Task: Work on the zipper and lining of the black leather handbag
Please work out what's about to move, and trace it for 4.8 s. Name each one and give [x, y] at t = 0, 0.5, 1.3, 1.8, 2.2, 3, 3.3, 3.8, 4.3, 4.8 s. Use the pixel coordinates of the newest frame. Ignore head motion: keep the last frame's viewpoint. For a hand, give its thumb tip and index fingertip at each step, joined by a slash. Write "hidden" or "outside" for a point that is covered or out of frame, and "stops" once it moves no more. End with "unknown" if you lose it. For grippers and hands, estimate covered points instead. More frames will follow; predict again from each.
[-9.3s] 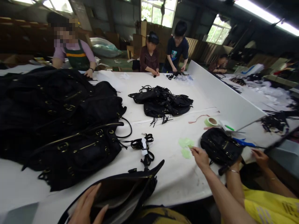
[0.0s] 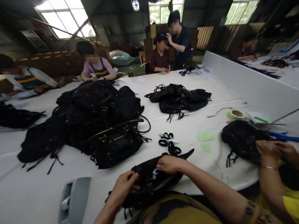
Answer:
left hand: [141, 171]/[139, 175] [145, 181]/[146, 188] [144, 189]/[147, 197] [144, 191]/[146, 181] [150, 185]/[153, 177] [148, 183]/[150, 186] [148, 178]/[151, 181] [148, 182]/[152, 181] [150, 188]/[153, 186] [148, 184]/[149, 188]
right hand: [158, 166]/[160, 169] [160, 173]/[154, 169] [167, 187]/[165, 183] [161, 187]/[161, 187] [156, 183]/[159, 185] [178, 146]/[177, 149] [156, 177]/[157, 179] [157, 182]/[157, 181] [156, 185]/[154, 184] [158, 182]/[156, 182]

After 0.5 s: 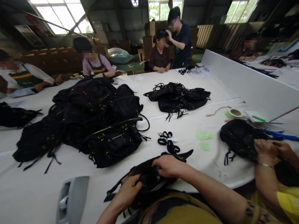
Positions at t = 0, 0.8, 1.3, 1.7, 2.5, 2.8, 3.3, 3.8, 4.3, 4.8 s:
left hand: [144, 181]/[145, 187] [143, 189]/[145, 196] [143, 191]/[145, 180] [148, 184]/[152, 176] [146, 182]/[149, 185] [146, 178]/[149, 180] [147, 181]/[151, 180] [148, 188]/[152, 186] [146, 183]/[148, 187] [133, 182]/[133, 186]
right hand: [159, 172]/[153, 168] [166, 186]/[163, 182] [160, 186]/[160, 187] [155, 182]/[158, 184] [177, 146]/[176, 148] [155, 176]/[155, 178] [156, 181]/[155, 180] [155, 184]/[153, 183] [157, 181]/[155, 181] [147, 177]/[146, 176]

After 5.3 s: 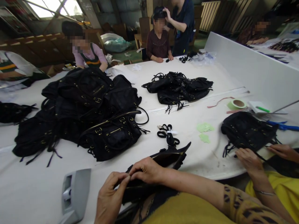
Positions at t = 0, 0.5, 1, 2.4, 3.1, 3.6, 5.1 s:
black leather handbag with gray lining: [149, 178] [146, 174] [144, 173] [143, 174] [143, 176] [143, 175] [146, 172]
left hand: [129, 176]/[128, 180] [129, 179]/[129, 178] [127, 170]/[126, 173] [127, 175]/[127, 178] [125, 181]/[124, 186] [126, 182]/[125, 185] [124, 179]/[127, 181]
right hand: [130, 179]/[127, 178] [138, 165]/[136, 166] [139, 169]/[134, 168] [139, 166]/[135, 167] [131, 181]/[131, 179] [130, 180]/[132, 178] [130, 181]/[128, 180]

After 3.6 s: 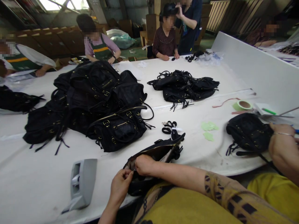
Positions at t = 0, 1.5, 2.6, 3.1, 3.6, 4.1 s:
left hand: [133, 171]/[132, 175] [131, 168]/[134, 171] [138, 175]/[142, 175] [144, 171]/[148, 172] [145, 172]/[149, 175] [140, 168]/[144, 168]
right hand: [137, 170]/[138, 168] [137, 171]/[135, 170] [141, 163]/[143, 163] [143, 158]/[145, 160] [142, 163]/[144, 164] [142, 163]/[145, 161]

